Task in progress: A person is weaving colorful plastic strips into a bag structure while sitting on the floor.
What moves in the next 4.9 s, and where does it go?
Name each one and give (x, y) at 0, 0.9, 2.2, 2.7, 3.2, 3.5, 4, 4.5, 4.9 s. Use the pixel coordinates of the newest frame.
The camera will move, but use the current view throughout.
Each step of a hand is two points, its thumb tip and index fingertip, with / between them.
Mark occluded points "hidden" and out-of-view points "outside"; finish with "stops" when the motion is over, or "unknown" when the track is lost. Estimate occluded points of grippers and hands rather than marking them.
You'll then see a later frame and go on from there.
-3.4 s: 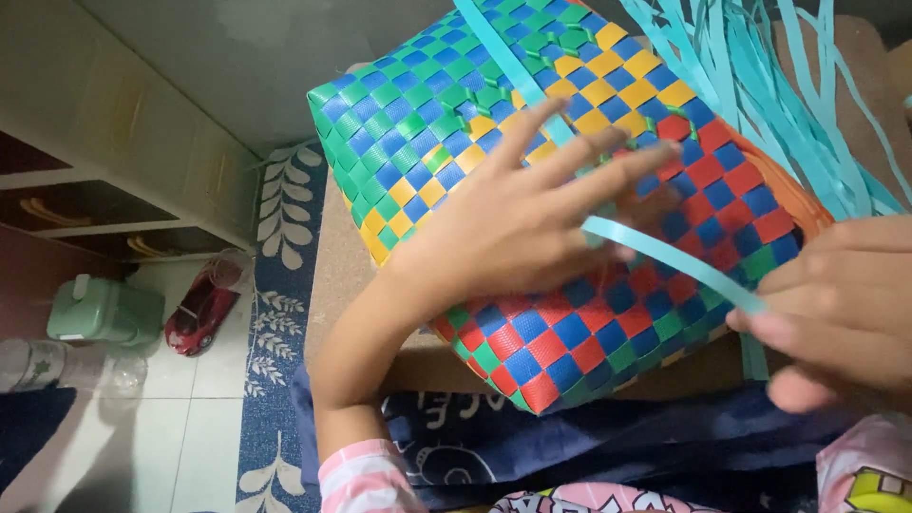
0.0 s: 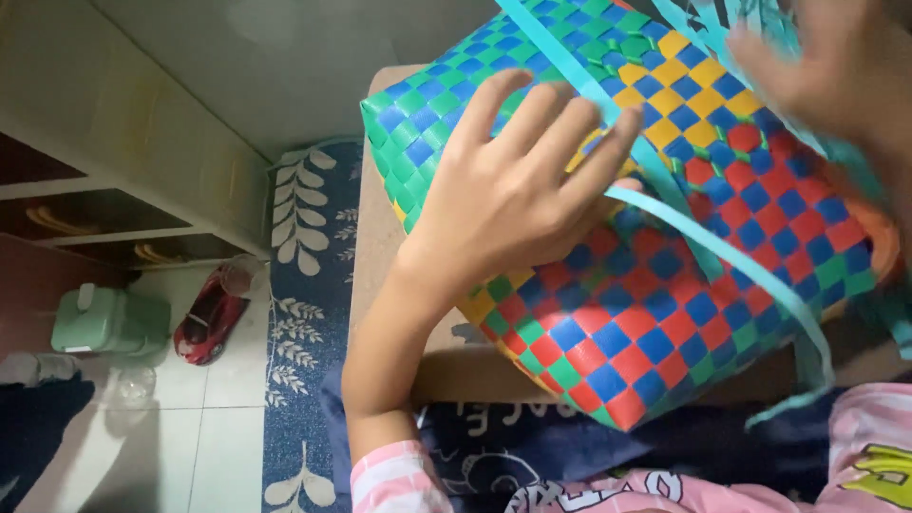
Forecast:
multicolored woven plastic bag: (620, 207) (593, 226) (596, 223) (600, 227) (602, 224) (604, 233) (608, 228) (614, 233) (624, 238)
thin light blue plastic strip: (755, 271) (818, 427) (835, 499) (831, 508) (810, 510) (789, 490) (772, 475) (748, 438) (720, 385)
left hand: (606, 149)/(633, 104) (631, 228)/(692, 174) (638, 217)/(623, 175) (633, 215)/(632, 164) (645, 234)/(642, 166) (651, 239)/(641, 171) (685, 223)/(668, 168) (546, 76)/(536, 57) (532, 73)/(519, 86)
right hand: (723, 78)/(705, 24) (736, 343)/(741, 348) (783, 477)/(789, 435) (744, 448)/(763, 421) (723, 402)/(728, 409) (698, 358)/(693, 374) (687, 376)/(683, 353) (692, 392)/(685, 374) (699, 405)/(679, 364)

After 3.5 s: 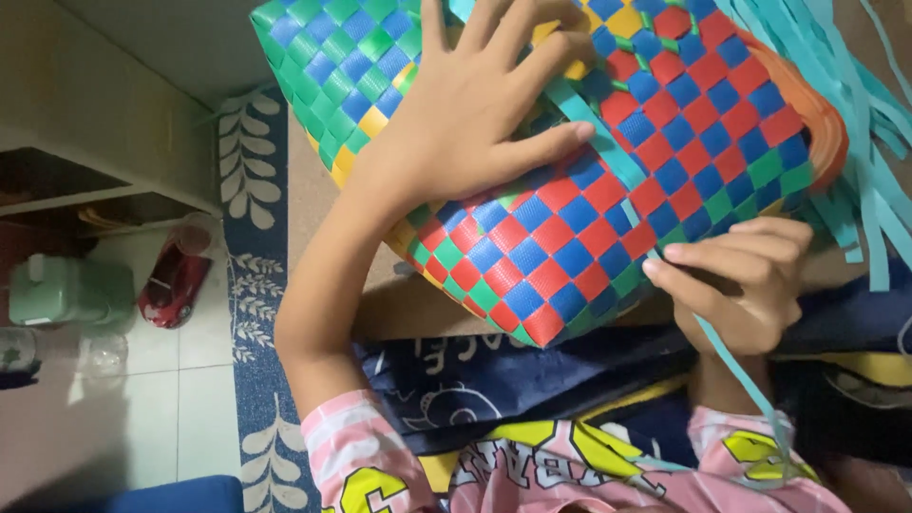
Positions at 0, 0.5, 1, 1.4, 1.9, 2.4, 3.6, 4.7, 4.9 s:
thin light blue plastic strip: (735, 368) (720, 357) (699, 328) (673, 282) (653, 258) (635, 233) (628, 218) (624, 227) (624, 226)
left hand: (592, 124)/(580, 49) (627, 102)/(605, 37) outside outside outside/(464, 46) (575, 11)/outside (471, 31)/(444, 83) (585, 61)/(511, 45) (579, 68)/(523, 35)
right hand: (651, 257)/(645, 272) (641, 277)/(635, 253) (647, 293)/(639, 275) (654, 305)/(633, 266) (649, 313)/(627, 272) (629, 324)/(610, 277) (631, 304)/(636, 315) (637, 327)/(652, 316) (674, 370)/(662, 341)

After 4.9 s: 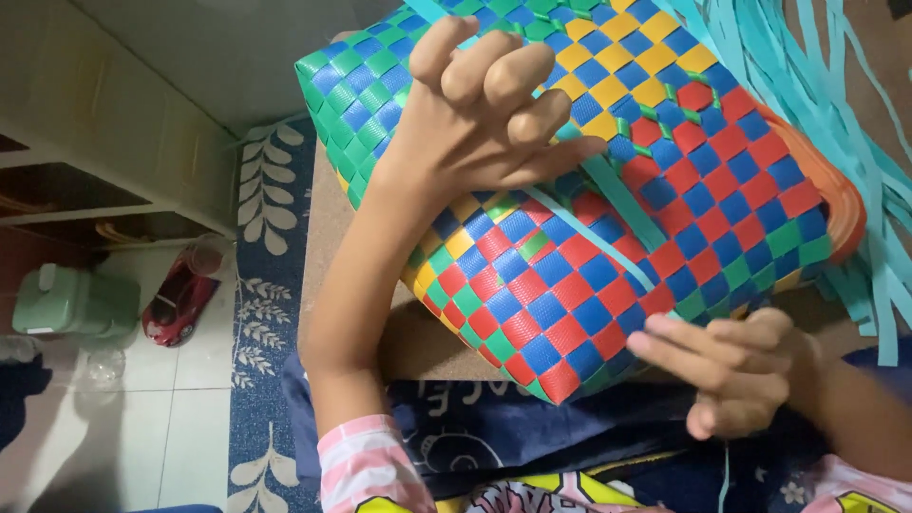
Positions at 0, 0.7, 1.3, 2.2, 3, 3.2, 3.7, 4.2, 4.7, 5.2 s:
thin light blue plastic strip: (644, 279) (649, 272) (655, 262) (609, 224) (638, 240) (625, 238) (616, 232) (605, 235) (610, 240) (615, 244)
left hand: (610, 132)/(563, 101) (605, 114)/(553, 104) (627, 95)/(577, 53) (581, 68)/outside (572, 113)/(584, 101) (561, 101)/(589, 117) (588, 153)/(602, 142) (576, 161)/(584, 147) (562, 152)/(570, 147) (594, 185)/(589, 177)
right hand: (687, 426)/(677, 396) (622, 431)/(609, 425) (683, 340)/(735, 391) (587, 224)/(615, 189) (635, 203)/(610, 116) (623, 228)/(604, 141) (650, 265)/(606, 207) (639, 281)/(603, 256) (648, 297)/(600, 271) (648, 278)/(621, 247)

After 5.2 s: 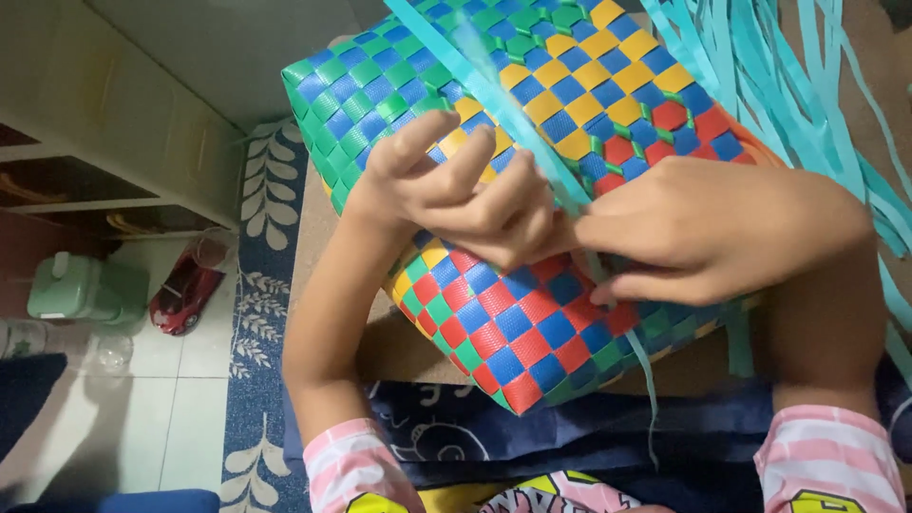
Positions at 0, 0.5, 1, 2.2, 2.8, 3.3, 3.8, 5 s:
left hand: (564, 199)/(556, 193) (526, 161)/(538, 189) (538, 159)/(538, 179) (535, 160)/(526, 151) (518, 140)/(518, 175) (524, 137)/(517, 173) (522, 132)/(513, 174) (522, 143)/(514, 166)
right hand: (618, 291)/(593, 260) (609, 281)/(579, 245) (617, 281)/(563, 236) (599, 279)/(533, 204) (587, 264)/(574, 168) (603, 281)/(550, 190) (612, 270)/(548, 165) (610, 262)/(533, 138)

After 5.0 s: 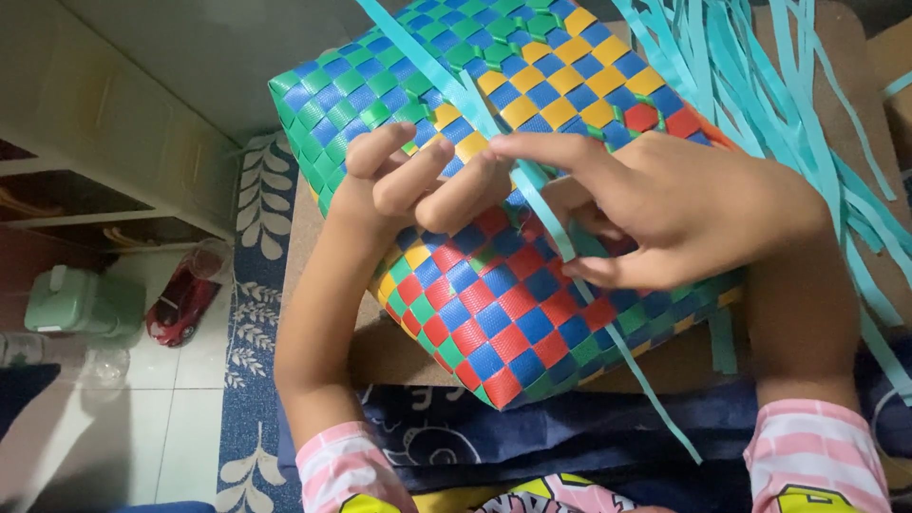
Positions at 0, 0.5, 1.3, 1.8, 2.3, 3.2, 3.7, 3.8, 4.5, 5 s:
multicolored woven plastic bag: (527, 188) (522, 189) (520, 193) (513, 180) (511, 178) (504, 193) (495, 189) (495, 187) (517, 195) (522, 190)
thin light blue plastic strip: (570, 259) (562, 259) (540, 245) (530, 225) (517, 177) (502, 205) (486, 174) (486, 166) (469, 153) (477, 143)
left hand: (502, 148)/(491, 171) (500, 140)/(501, 147) (419, 82)/(426, 76) (401, 33)/(382, 18) (477, 85)/(470, 96) (446, 86)/(463, 82) (425, 60)/(431, 65) (422, 60)/(428, 63) (421, 43)/(413, 18) (397, 47)/(407, 36)
right hand: (589, 262)/(508, 143) (586, 263)/(515, 130) (569, 248)/(532, 72) (563, 253)/(512, 105) (531, 195)/(573, 27) (541, 248)/(532, 84) (516, 209)/(554, 63) (516, 202)/(559, 66) (783, 27)/(818, 23) (706, 72)/(719, 25)

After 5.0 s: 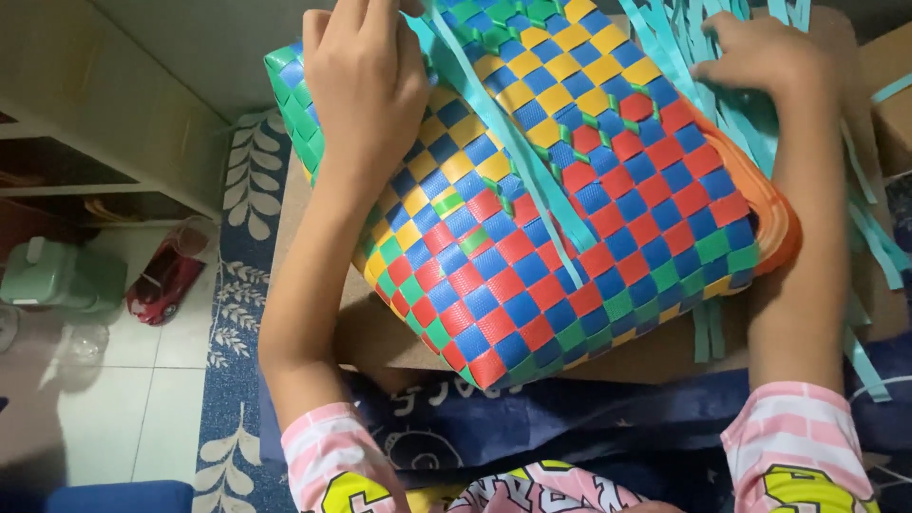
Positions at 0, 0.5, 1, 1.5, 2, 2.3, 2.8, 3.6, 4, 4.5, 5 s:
multicolored woven plastic bag: (524, 171) (526, 172) (524, 165) (524, 168) (528, 163) (527, 180) (535, 177) (536, 181) (549, 184) (543, 182) (532, 176)
wide turquoise plastic strip: hidden (694, 38) (703, 15) (780, 2) (852, 57) (883, 80) (731, 222) (734, 295) (688, 310) (636, 306) (648, 307)
left hand: (406, 18)/(417, 7) (412, 12)/outside (419, 6)/outside (423, 15)/(420, 1) (429, 6)/(422, 14) (428, 23)/(428, 11) (533, 131)/(544, 139) (570, 261)/(621, 216) (591, 251)/(615, 213) (603, 209)/(628, 203) (583, 207)/(590, 245)
right hand: (702, 71)/(717, 25) (697, 55)/(689, 15) (706, 32)/(723, 18) (751, 7)/(764, 29) (872, 43)/(851, 9) (824, 77)/(832, 14) (771, 271)/(768, 280) (785, 424)/(802, 423) (687, 328)/(701, 365) (665, 321)/(636, 310) (712, 394)/(691, 385)

